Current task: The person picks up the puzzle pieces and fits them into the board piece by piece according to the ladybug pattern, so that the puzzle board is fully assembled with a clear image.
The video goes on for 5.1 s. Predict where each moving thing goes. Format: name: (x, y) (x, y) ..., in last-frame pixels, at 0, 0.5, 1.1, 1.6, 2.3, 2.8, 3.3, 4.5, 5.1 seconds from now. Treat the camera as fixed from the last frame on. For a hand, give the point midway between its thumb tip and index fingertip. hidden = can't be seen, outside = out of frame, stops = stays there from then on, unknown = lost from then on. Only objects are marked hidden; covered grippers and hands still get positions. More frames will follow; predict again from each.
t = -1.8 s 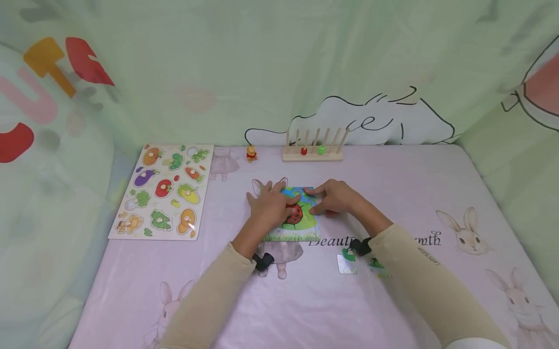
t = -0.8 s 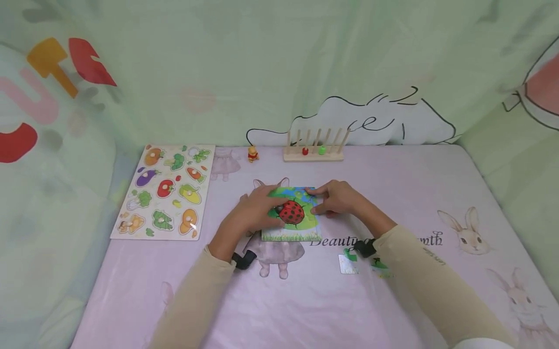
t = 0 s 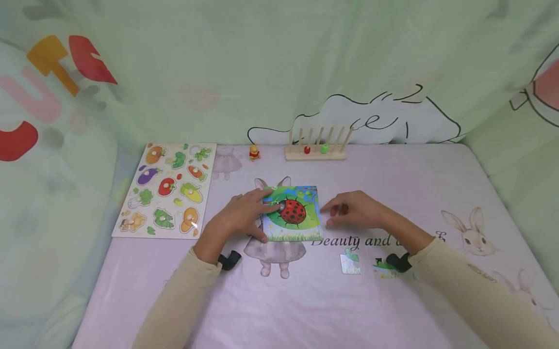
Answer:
white and dark green corner puzzle piece: (350, 262) (350, 262) (349, 257) (346, 255) (335, 241) (309, 227) (277, 220) (277, 221) (274, 224)
right hand: (338, 218) (358, 251) (363, 252) (363, 247) (356, 234) (326, 219) (304, 214) (296, 209) (295, 209)

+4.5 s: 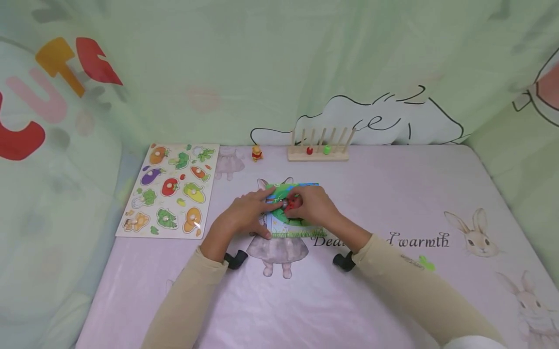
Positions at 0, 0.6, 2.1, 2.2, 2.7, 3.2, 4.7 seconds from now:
left hand: (290, 219) (289, 208) stops
right hand: (299, 209) (298, 210) (296, 208) (296, 208) (299, 208) (325, 215) (391, 261)

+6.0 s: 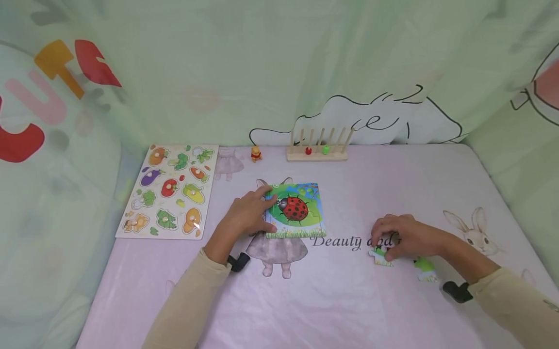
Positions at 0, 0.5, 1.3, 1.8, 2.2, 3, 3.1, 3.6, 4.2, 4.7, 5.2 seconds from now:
puzzle piece with ladybug legs: (381, 256) (380, 252) (314, 224) (296, 225) stops
right hand: (391, 254) (387, 248) (325, 217) (313, 220) (314, 219) (314, 213) (314, 213) (313, 213) (313, 212) (314, 211) (337, 220)

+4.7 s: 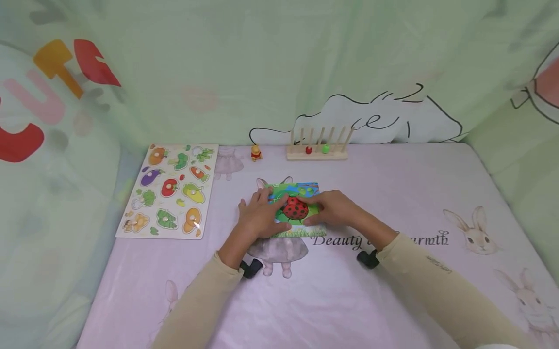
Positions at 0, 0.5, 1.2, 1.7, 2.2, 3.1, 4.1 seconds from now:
light green and white corner puzzle piece: (425, 263) (425, 263) (425, 263) (422, 264) (406, 247) (401, 238) (319, 217)
right hand: (314, 211) (338, 220) (404, 247) (422, 247) (420, 244) (410, 236) (335, 212)

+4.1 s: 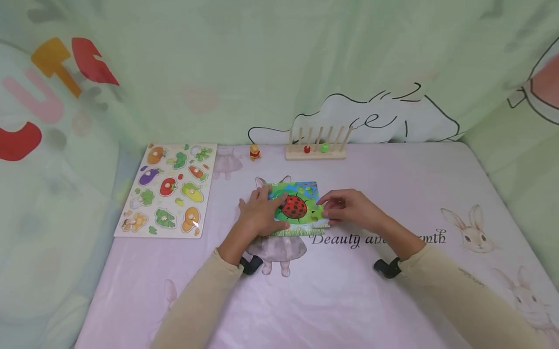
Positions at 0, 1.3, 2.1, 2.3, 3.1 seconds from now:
right hand: (334, 211) (324, 206) stops

